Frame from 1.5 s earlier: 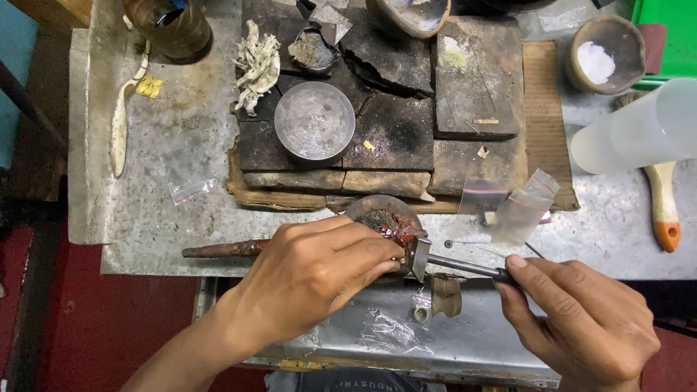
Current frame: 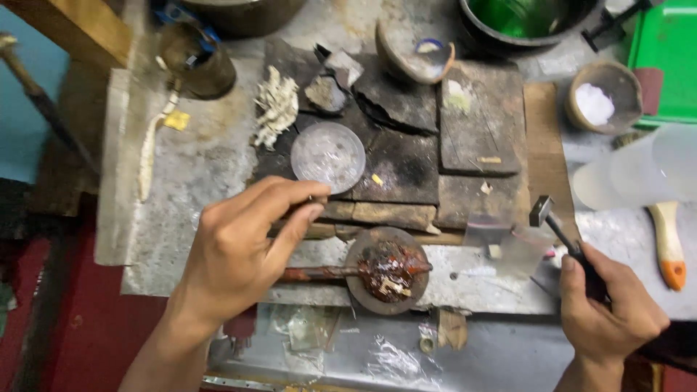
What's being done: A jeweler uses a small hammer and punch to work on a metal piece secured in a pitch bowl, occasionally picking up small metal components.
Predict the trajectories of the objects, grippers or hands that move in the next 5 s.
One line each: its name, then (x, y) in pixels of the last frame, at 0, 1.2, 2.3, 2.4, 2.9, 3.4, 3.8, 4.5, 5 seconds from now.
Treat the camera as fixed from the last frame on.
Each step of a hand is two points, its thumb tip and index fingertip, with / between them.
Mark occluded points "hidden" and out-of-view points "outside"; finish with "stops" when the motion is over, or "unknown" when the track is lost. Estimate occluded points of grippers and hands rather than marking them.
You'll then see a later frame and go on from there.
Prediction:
small black-handled hammer: (566, 242) (555, 238) stops
thin metal punch: (318, 200) (319, 167) (320, 168) (320, 169) (316, 169) (388, 292) (402, 290) stops
left hand: (319, 211)/(324, 188) (321, 178)/(323, 160) (322, 178)/(322, 159) (323, 177)/(322, 159) (315, 176)/(320, 159) (389, 293)/(387, 281) (402, 293)/(402, 283) stops
right hand: (577, 254)/(588, 247) (567, 255)/(579, 242) (563, 265)/(583, 241) (564, 260)/(582, 243) (564, 256)/(582, 242) (562, 248)/(575, 242) stops

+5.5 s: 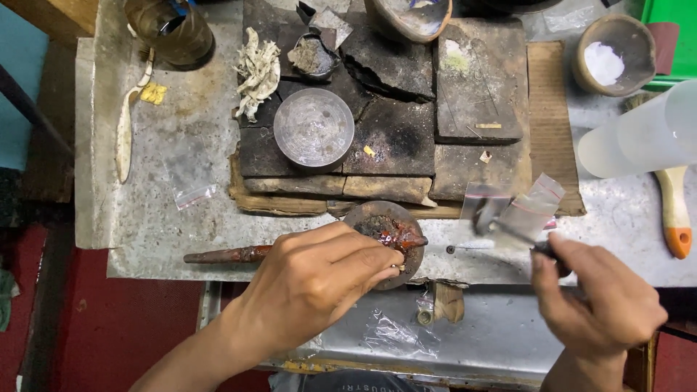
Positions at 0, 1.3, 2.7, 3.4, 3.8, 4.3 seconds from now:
small black-handled hammer: (528, 243) (577, 215) (564, 210) stops
thin metal punch: (396, 267) (345, 234) (308, 44) (297, 128) (304, 135) (305, 135)
left hand: (396, 264)/(393, 261) (344, 246)/(353, 226) (309, 56)/(304, 36) (298, 139)/(298, 119) (304, 143)/(306, 124) (303, 145)/(307, 126)
right hand: (544, 244)/(554, 236) (587, 226)/(599, 218) (574, 221)/(587, 214) (568, 230)/(588, 212) (569, 236)/(590, 212) (569, 227)/(587, 211)

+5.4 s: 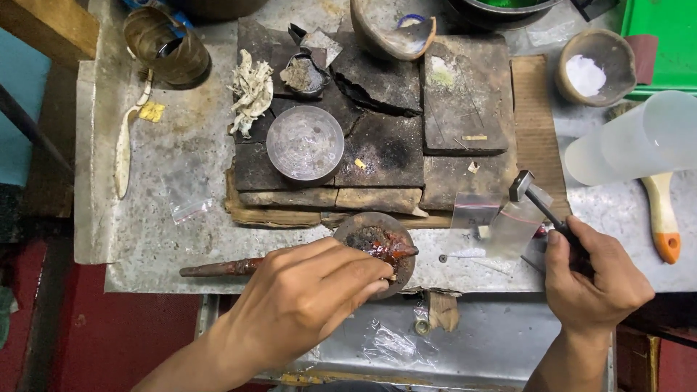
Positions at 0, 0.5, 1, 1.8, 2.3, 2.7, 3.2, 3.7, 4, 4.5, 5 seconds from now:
small black-handled hammer: (551, 218) (551, 217) (551, 216) (518, 271) (468, 292) (458, 297) (455, 294) (562, 226) (551, 221) (547, 218) (547, 216)
thin metal punch: (386, 279) (387, 277) (387, 277) (387, 275) (389, 279) (384, 283) (385, 280) (345, 255) (280, 154) (298, 149) (301, 152)
left hand: (384, 282)/(386, 272) (387, 279)/(386, 271) (385, 279)/(386, 270) (385, 278)/(384, 268) (389, 280)/(386, 270) (386, 277)/(381, 273) (385, 275)/(379, 274) (349, 266)/(354, 246) (282, 164)/(284, 142) (298, 160)/(300, 136) (302, 161)/(303, 141)
right hand: (561, 225)/(574, 220) (560, 226)/(572, 221) (560, 226)/(572, 220) (532, 276)/(549, 262) (493, 297)/(504, 282) (483, 304)/(495, 291) (484, 302)/(493, 283) (571, 235)/(584, 228) (560, 230)/(571, 223) stops

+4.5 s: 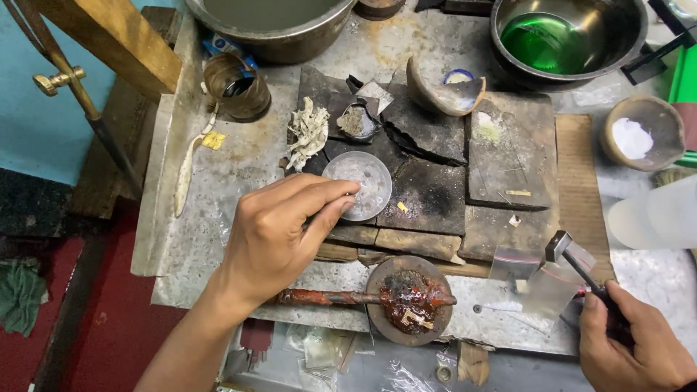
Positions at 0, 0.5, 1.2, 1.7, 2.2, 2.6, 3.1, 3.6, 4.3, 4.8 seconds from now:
small black-handled hammer: (585, 277) (585, 275) (584, 275) (586, 278) (586, 279) (585, 279) (584, 279) (584, 279) (569, 316) (514, 349)
thin metal punch: (351, 195) (353, 197) (350, 195) (370, 252) (423, 329) (427, 325) stops
left hand: (349, 205)/(354, 183) (352, 205)/(356, 188) (349, 203)/(352, 186) (360, 253)/(364, 239) (423, 331)/(426, 321) stops
right hand: (597, 298)/(613, 283) (599, 293)/(612, 283) (597, 294)/(613, 284) (596, 289)/(609, 284) (596, 289)/(610, 287) (596, 289)/(610, 286) (596, 290)/(608, 287) (595, 290)/(609, 287) (584, 324)/(597, 314) (540, 361)/(556, 347)

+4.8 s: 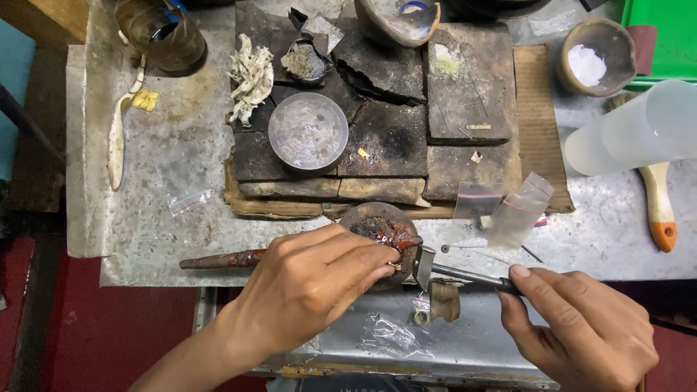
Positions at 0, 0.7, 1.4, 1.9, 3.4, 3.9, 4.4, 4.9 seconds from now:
small black-handled hammer: (479, 278) (459, 281) (461, 280) (555, 211) (535, 209) stops
thin metal punch: (393, 264) (389, 266) (391, 265) (342, 231) (302, 136) stops
left hand: (389, 267)/(391, 257) (386, 268)/(388, 256) (388, 269)/(389, 258) (345, 242)/(347, 222) (305, 145)/(304, 128) stops
right hand: (504, 285)/(517, 269) (488, 285)/(496, 273) (492, 288)/(498, 269) (562, 221)/(576, 214) (546, 218)/(558, 210) stops

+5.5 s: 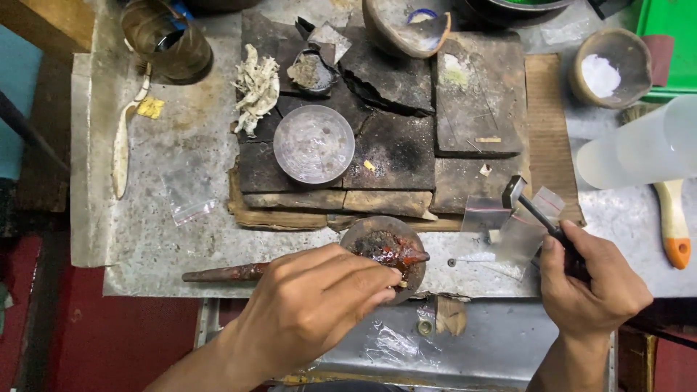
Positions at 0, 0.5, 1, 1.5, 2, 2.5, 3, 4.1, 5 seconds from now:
small black-handled hammer: (546, 223) (546, 223) (545, 224) (523, 259) (464, 306) (463, 308) (539, 245) (551, 216) (550, 216)
thin metal punch: (392, 287) (396, 286) (397, 286) (398, 284) (397, 288) (396, 289) (388, 275) (313, 58) (301, 140)
left hand: (394, 289)/(394, 279) (397, 285)/(396, 277) (398, 286)/(396, 278) (396, 286)/(397, 276) (392, 283)/(392, 280) (393, 282)/(393, 277) (387, 281)/(383, 269) (313, 67)/(308, 47) (303, 153)/(306, 133)
right hand: (556, 232)/(568, 225) (556, 233)/(566, 226) (554, 232)/(565, 225) (536, 264)/(551, 254) (502, 316)/(505, 296) (501, 328)/(503, 295) (559, 249)/(567, 242) (564, 231)/(576, 220) (561, 233)/(575, 216)

